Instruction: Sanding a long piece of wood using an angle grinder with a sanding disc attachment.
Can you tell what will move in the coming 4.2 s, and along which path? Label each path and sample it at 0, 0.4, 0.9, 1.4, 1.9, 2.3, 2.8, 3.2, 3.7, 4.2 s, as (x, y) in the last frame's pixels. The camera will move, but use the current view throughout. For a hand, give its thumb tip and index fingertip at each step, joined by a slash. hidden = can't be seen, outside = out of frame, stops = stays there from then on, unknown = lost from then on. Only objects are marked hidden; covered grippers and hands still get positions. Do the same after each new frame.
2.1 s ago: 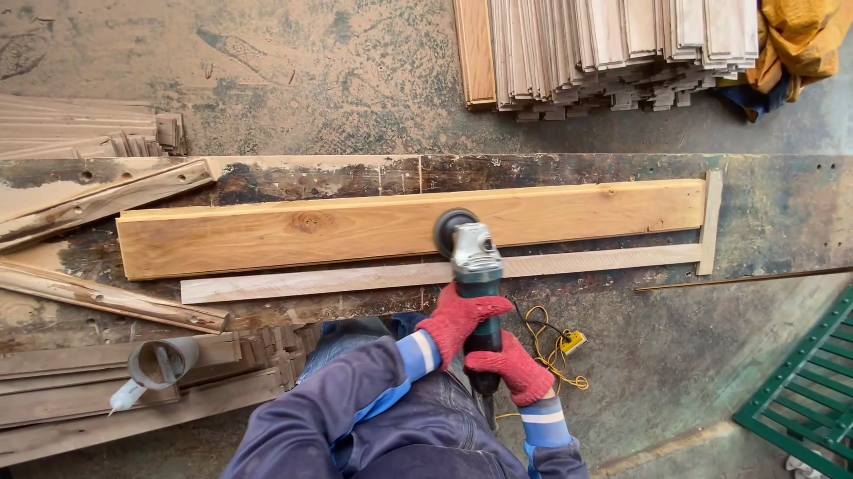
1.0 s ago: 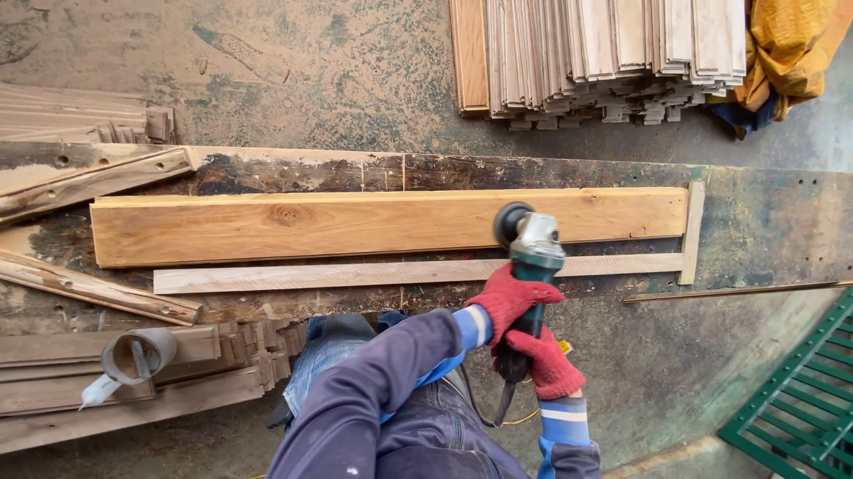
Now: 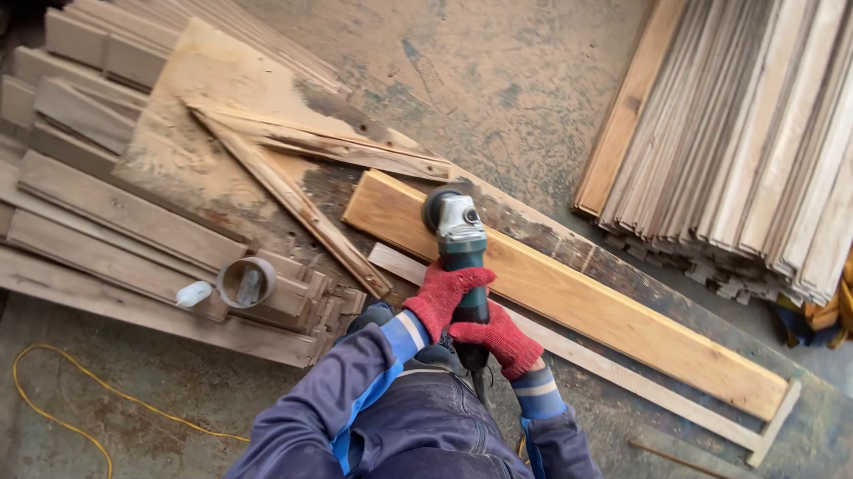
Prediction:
teal angle grinder with sanding disc: (462, 263) (407, 243) (460, 278) (431, 257) (442, 278) (450, 276) (485, 298) (437, 250) (530, 318) (414, 229)
left hand: (491, 275)/(472, 264) (440, 247)/(425, 242) (481, 295)/(474, 280) (451, 269)/(446, 256) (468, 286)/(452, 273) (472, 282)/(460, 273) (510, 309)/(499, 301) (456, 257)/(451, 255) (559, 341)/(537, 321) (432, 231)/(425, 230)
right hand: (437, 332)/(449, 314) (391, 311)/(404, 293) (451, 347)/(447, 333) (423, 326)/(421, 306) (418, 348)/(427, 322) (444, 344)/(454, 324) (466, 361)/(474, 344) (433, 317)/(444, 297) (504, 372)/(511, 363) (407, 292)/(419, 275)

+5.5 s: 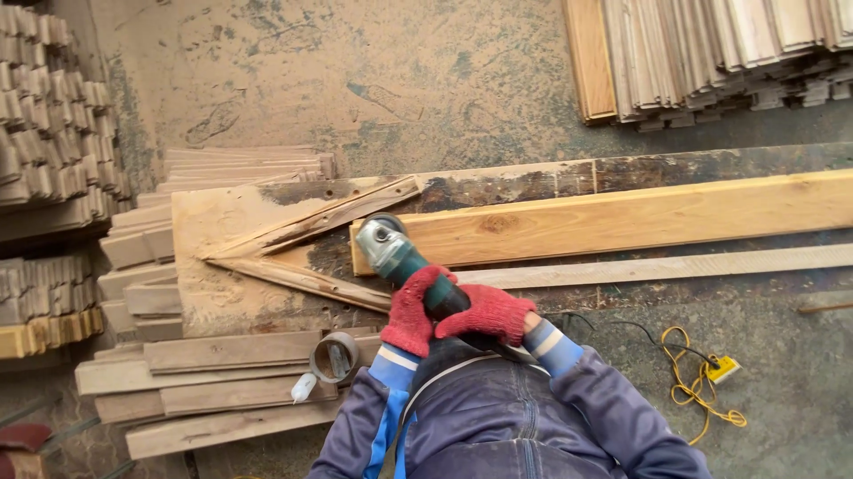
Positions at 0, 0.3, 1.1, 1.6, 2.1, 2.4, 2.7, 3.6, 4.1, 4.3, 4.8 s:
teal angle grinder with sanding disc: (413, 271) (534, 260) (600, 249) (730, 248) (661, 260) (724, 249) outside outside outside outside outside
left hand: (433, 266)/(439, 268) (582, 267)/(549, 258) (640, 256)/(623, 254) (773, 265)/(747, 252) (732, 256)/(665, 253) (766, 257)/(731, 249) outside outside outside outside outside
right hand: (429, 335)/(443, 310) (528, 316)/(537, 312) (597, 307)/(598, 298) (711, 301)/(712, 308) (671, 321)/(662, 305) (728, 301)/(722, 292) (848, 290)/(836, 286) outside outside outside outside

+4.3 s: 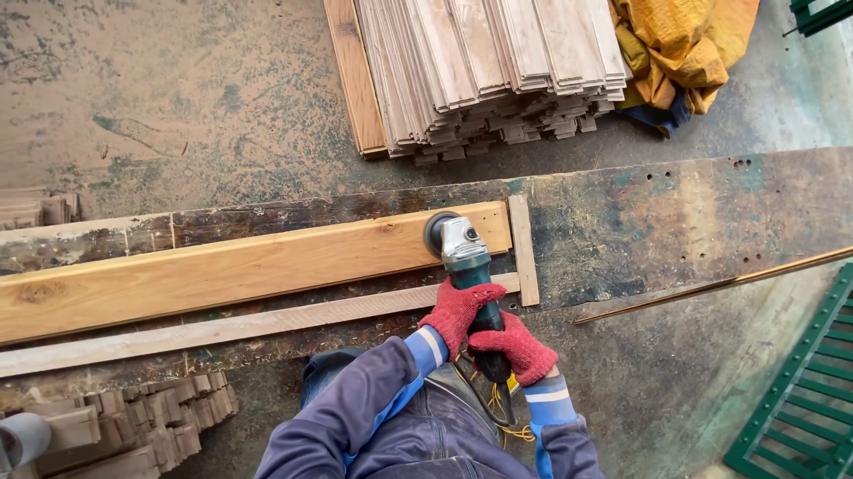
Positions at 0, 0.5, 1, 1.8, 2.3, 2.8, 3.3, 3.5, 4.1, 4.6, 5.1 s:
teal angle grinder with sanding disc: (472, 282) (518, 292) (567, 319) (501, 293) (481, 290) (383, 299) (500, 279) (521, 276) (425, 298) (516, 294) (441, 310)
left hand: (511, 290)/(481, 278) (462, 246)/(454, 247) (428, 212)/(421, 214) (519, 297)/(520, 291) (497, 295)/(497, 286) (430, 288)/(409, 286) (518, 277)/(508, 276) (553, 281)/(536, 273) (479, 291)/(447, 290) (549, 300)/(527, 288) (475, 316)/(458, 307)
right hand: (467, 343)/(474, 331) (508, 347)/(495, 335) (538, 378)/(530, 344) (493, 357)/(486, 337) (473, 353)/(467, 340) (386, 362)/(395, 339) (478, 334)/(486, 328) (492, 326)/(498, 321) (425, 366)/(432, 344) (492, 351)/(496, 337) (424, 378)/(435, 361)

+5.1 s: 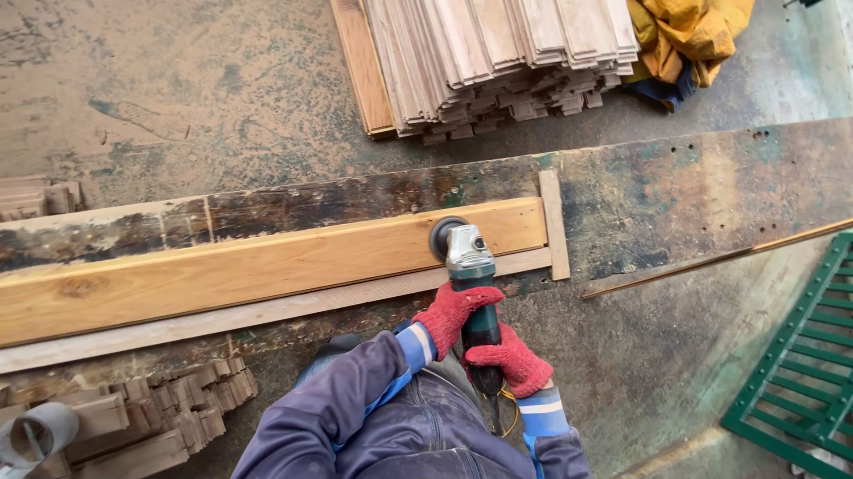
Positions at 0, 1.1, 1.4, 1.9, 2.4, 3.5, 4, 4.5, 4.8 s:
teal angle grinder with sanding disc: (475, 291) (476, 277) (437, 286) (545, 268) (507, 286) (533, 250) (503, 262) (543, 253) (505, 264)
left hand: (512, 296)/(490, 287) (507, 283)/(494, 274) (485, 285)/(458, 279) (580, 274)/(554, 264) (544, 294)/(520, 282) (564, 251)/(549, 243) (541, 260)/(511, 255) (586, 258)/(558, 250) (517, 257)/(519, 260)
right hand: (462, 358)/(469, 341) (460, 336)/(467, 327) (442, 346)/(447, 325) (523, 315)/(529, 311) (485, 343)/(491, 334) (518, 304)/(522, 299) (497, 318)/(502, 310) (522, 301)/(523, 296) (486, 320)/(489, 314)

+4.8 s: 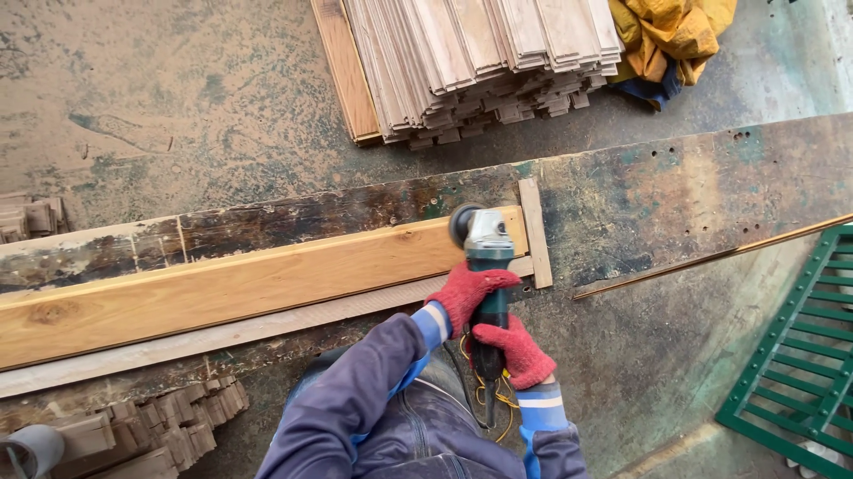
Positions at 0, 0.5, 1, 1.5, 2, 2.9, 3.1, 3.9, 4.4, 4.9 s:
teal angle grinder with sanding disc: (489, 275) (400, 300) (520, 275) (456, 294) (266, 315) (336, 299) (301, 317) (501, 269) (482, 286) (363, 312)
left hand: (500, 269)/(503, 271) (449, 292)/(418, 293) (557, 285)/(538, 272) (480, 303)/(467, 290) (294, 316)/(294, 308) (355, 308)/(356, 296) (341, 309)/(324, 305) (534, 282)/(518, 268) (506, 292)/(493, 280) (381, 324)/(381, 308)
right hand: (471, 332)/(475, 325) (406, 362)/(412, 340) (496, 325)/(501, 321) (429, 350)/(437, 344) (271, 381)/(289, 357) (327, 358)/(343, 351) (303, 379)/(321, 356) (474, 316)/(478, 316) (463, 336)/(465, 335) (347, 363)/(353, 364)

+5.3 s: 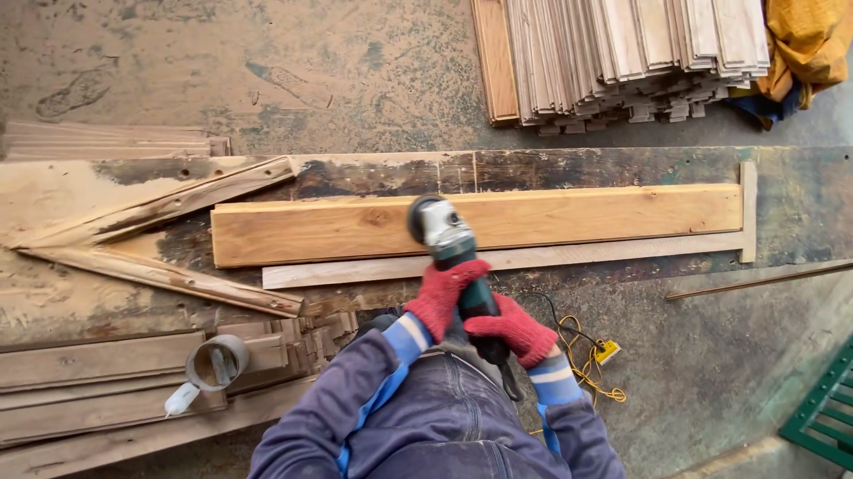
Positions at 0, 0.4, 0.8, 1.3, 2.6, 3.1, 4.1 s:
teal angle grinder with sanding disc: (460, 267) (415, 265) (547, 251) (610, 249) (477, 272) (401, 275) (579, 265)
left hand: (492, 264)/(474, 257) (456, 249)/(431, 254) (580, 252)/(557, 241) (649, 256)/(622, 246) (504, 271)/(486, 261) (445, 254)/(417, 261) (623, 273)/(590, 257)
right hand: (466, 327)/(473, 316) (426, 330)/(432, 305) (545, 303)/(550, 303) (591, 302)/(592, 300) (477, 332)/(488, 322) (417, 338)/(419, 306) (563, 315)/(563, 316)

